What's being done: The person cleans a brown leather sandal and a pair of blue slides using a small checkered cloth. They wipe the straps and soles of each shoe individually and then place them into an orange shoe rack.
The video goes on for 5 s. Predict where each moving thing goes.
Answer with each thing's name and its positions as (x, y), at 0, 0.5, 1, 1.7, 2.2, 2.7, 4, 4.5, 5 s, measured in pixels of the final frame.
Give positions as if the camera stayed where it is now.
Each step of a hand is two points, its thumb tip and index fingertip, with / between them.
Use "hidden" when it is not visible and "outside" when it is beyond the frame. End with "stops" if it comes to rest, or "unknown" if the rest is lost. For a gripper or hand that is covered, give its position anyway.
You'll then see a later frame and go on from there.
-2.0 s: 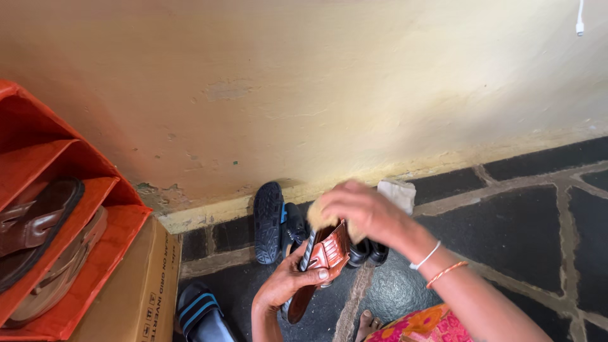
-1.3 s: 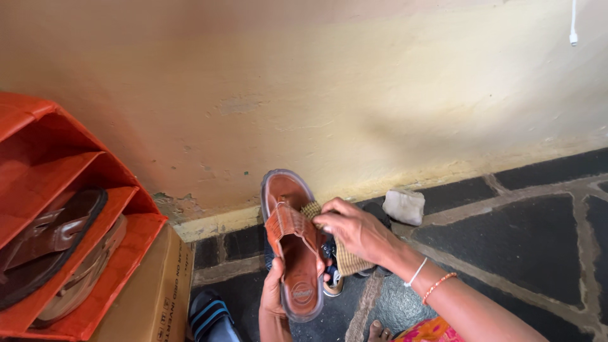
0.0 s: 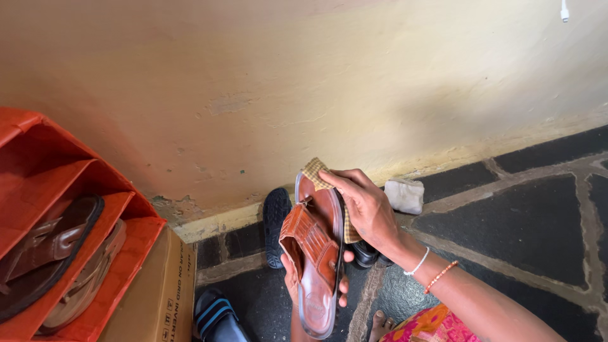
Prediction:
brown leather sandal: (314, 253) (302, 237) (271, 232) (302, 222) (314, 221) (261, 226) (293, 222) (289, 219) (263, 225)
small checkered cloth: (334, 195) (326, 221) (308, 254) (298, 238) (290, 213) (294, 247) (320, 268) (324, 275) (312, 263)
left hand: (282, 256)/(330, 239) (274, 242)/(303, 215) (248, 248)/(278, 216) (291, 238)/(321, 221) (299, 239)/(328, 223) (238, 248)/(272, 216) (282, 246)/(303, 229) (281, 241)/(305, 220) (246, 242)/(276, 215)
right hand: (341, 193)/(324, 172) (334, 218)/(317, 200) (318, 254)/(302, 239) (306, 234)/(296, 224) (305, 230)/(287, 208) (310, 263)/(288, 242) (287, 243)/(286, 232) (301, 235)/(291, 220) (318, 264)/(287, 246)

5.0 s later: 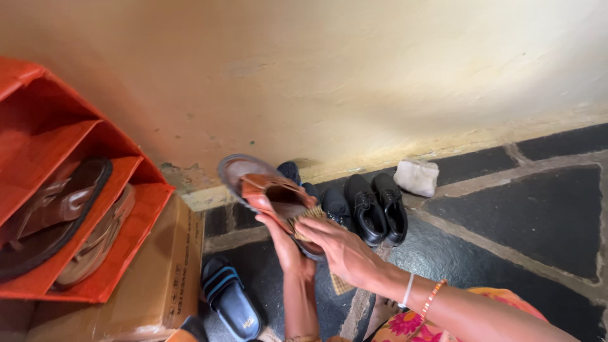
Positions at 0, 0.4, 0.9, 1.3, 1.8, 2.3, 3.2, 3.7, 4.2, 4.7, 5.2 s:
brown leather sandal: (273, 201) (307, 193) (262, 205) (286, 194) (264, 206) (293, 194) (249, 204) (251, 204) (250, 207) (261, 202) (255, 201)
small checkered cloth: (323, 242) (334, 240) (320, 249) (328, 251) (331, 237) (339, 246) (319, 239) (314, 241) (314, 246) (315, 207) (308, 257)
left hand: (255, 218)/(287, 192) (298, 215)/(319, 197) (242, 219)/(274, 189) (276, 216)/(300, 193) (241, 221)/(271, 194) (291, 212)/(310, 194) (229, 222)/(259, 188) (227, 223)/(263, 187) (225, 223)/(259, 190) (237, 218)/(272, 185) (243, 223)/(274, 192)
right hand: (329, 244)/(298, 224) (302, 211)/(305, 196) (329, 249)/(299, 239) (308, 211)/(303, 207) (338, 234)/(317, 236) (317, 211)/(308, 190) (327, 238)/(300, 236) (326, 253)/(304, 236) (320, 252)/(297, 249) (335, 230)/(311, 216) (318, 256)/(285, 236)

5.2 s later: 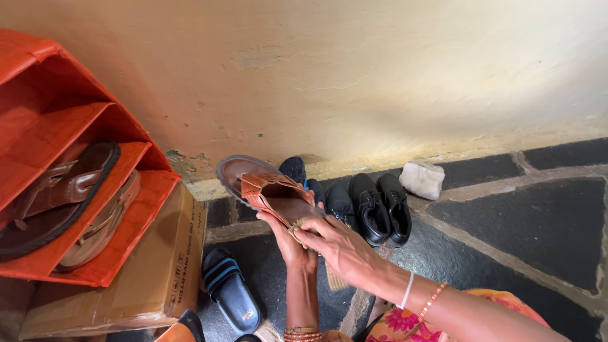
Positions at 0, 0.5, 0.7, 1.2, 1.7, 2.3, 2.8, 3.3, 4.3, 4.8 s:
brown leather sandal: (269, 195) (276, 194) (296, 180) (300, 185) (308, 187) (365, 182) (370, 178) (385, 182) (376, 199) (357, 211)
small checkered cloth: (319, 255) (339, 236) (332, 225) (341, 240) (347, 237) (366, 208) hidden hidden (402, 161) (381, 177)
left hand: (257, 216)/(288, 188) (259, 209)/(284, 188) (295, 201)/(300, 182) (302, 203)/(291, 187) (328, 206)/(307, 185) (377, 237)/(345, 190) (362, 231)/(320, 185) (367, 237)/(334, 188) (375, 245)/(356, 194) (333, 222)/(370, 211)
right hand: (329, 254)/(298, 232) (342, 227)/(321, 215) (334, 218)/(312, 204) (333, 224)/(320, 212) (340, 208)/(325, 209) (355, 176)/(342, 168) (341, 194)/(332, 177) (353, 188)/(335, 181) (402, 136)/(386, 121) (380, 155)/(371, 132)

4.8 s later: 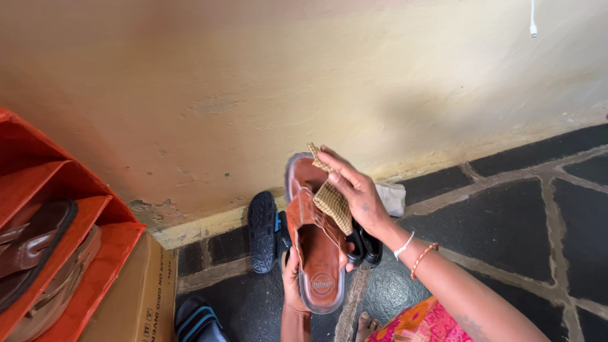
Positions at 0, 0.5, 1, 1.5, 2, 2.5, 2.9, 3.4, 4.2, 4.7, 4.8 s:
brown leather sandal: (315, 233) (265, 227) (255, 228) (258, 231) (260, 230) (271, 214) (285, 216) (293, 212) (284, 214) (247, 221) (256, 218)
small checkered cloth: (332, 198) (308, 252) (302, 248) (278, 277) (297, 240) (299, 262) (300, 261) (306, 254) (302, 265) (269, 239) (300, 281)
left hand: (293, 247)/(328, 231) (247, 247)/(265, 223) (238, 248)/(261, 216) (262, 236)/(287, 213) (245, 240)/(269, 217) (267, 244)/(297, 219) (276, 240)/(311, 223) (285, 238)/(312, 225) (278, 239)/(301, 225) (244, 250)/(271, 216) (261, 242)/(289, 215)
right hand: (329, 178)/(318, 157) (304, 233)/(290, 205) (303, 239)/(290, 215) (283, 277)/(256, 273) (299, 231)/(281, 216) (289, 236)/(285, 226) (293, 233)/(285, 227) (302, 228)/(297, 225) (299, 233)/(287, 221) (283, 251)/(266, 233) (283, 242)/(271, 228)

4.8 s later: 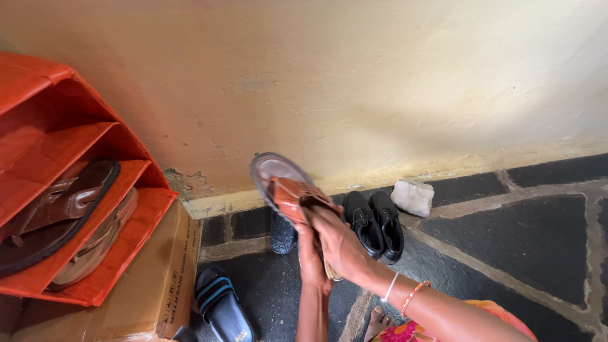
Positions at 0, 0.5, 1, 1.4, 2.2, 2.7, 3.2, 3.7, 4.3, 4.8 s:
brown leather sandal: (293, 201) (271, 207) (257, 213) (272, 206) (256, 214) (275, 202) (266, 208) (176, 209) (67, 217) (69, 219)
small checkered cloth: (330, 268) (296, 229) (310, 256) (293, 225) (360, 251) (362, 217) (356, 218) (341, 221) (349, 226) (348, 229)
left hand: (296, 224)/(324, 202) (264, 230)/(297, 201) (241, 234)/(272, 199) (256, 231)/(294, 198) (274, 219)/(244, 211) (235, 225)/(263, 213) (219, 234)/(250, 220) (136, 243)/(157, 229) (24, 240)/(38, 240) (29, 228)/(38, 255)
right hand: (316, 227)/(306, 212) (312, 250)/(293, 227) (328, 267)/(291, 251) (314, 254)/(288, 231) (320, 231)/(321, 218) (339, 188)/(335, 193) (327, 188)/(326, 200) (318, 196)/(315, 206) (320, 205)/(322, 209) (319, 210)/(323, 204)

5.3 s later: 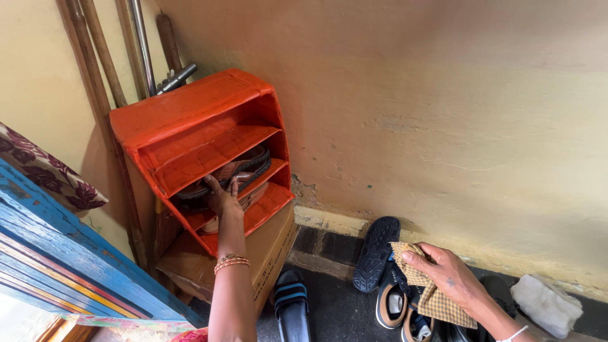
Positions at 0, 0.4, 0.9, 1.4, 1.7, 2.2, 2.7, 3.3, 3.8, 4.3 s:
brown leather sandal: (226, 175) (227, 176) (226, 181) (228, 188) (234, 191) (236, 185) (224, 186) (251, 193) (288, 220) (270, 207)
small checkered cloth: (431, 287) (435, 286) (435, 287) (434, 289) (435, 289) (431, 290) (378, 275) (348, 257) (324, 243) (299, 235)
brown leather sandal: (197, 200) (197, 200) (197, 200) (197, 200) (197, 200) (197, 200) (197, 200) (197, 200) (197, 200) (219, 181)
left hand: (206, 175)/(210, 192) (214, 179)/(219, 187) (214, 189)/(211, 192) (204, 198)/(214, 199) (219, 203)/(226, 202) (229, 192)/(233, 192) (210, 200)/(216, 198) (230, 208)/(222, 215) (265, 184)/(278, 187) (230, 197)/(225, 193)
right hand: (405, 255)/(409, 264) (407, 255)/(412, 257) (409, 257)/(413, 255) (407, 260)/(412, 257) (406, 260)/(411, 255) (402, 261)/(407, 258) (363, 259)/(349, 246) (264, 217)/(264, 210) (305, 213)/(300, 219) (288, 200)/(281, 205)

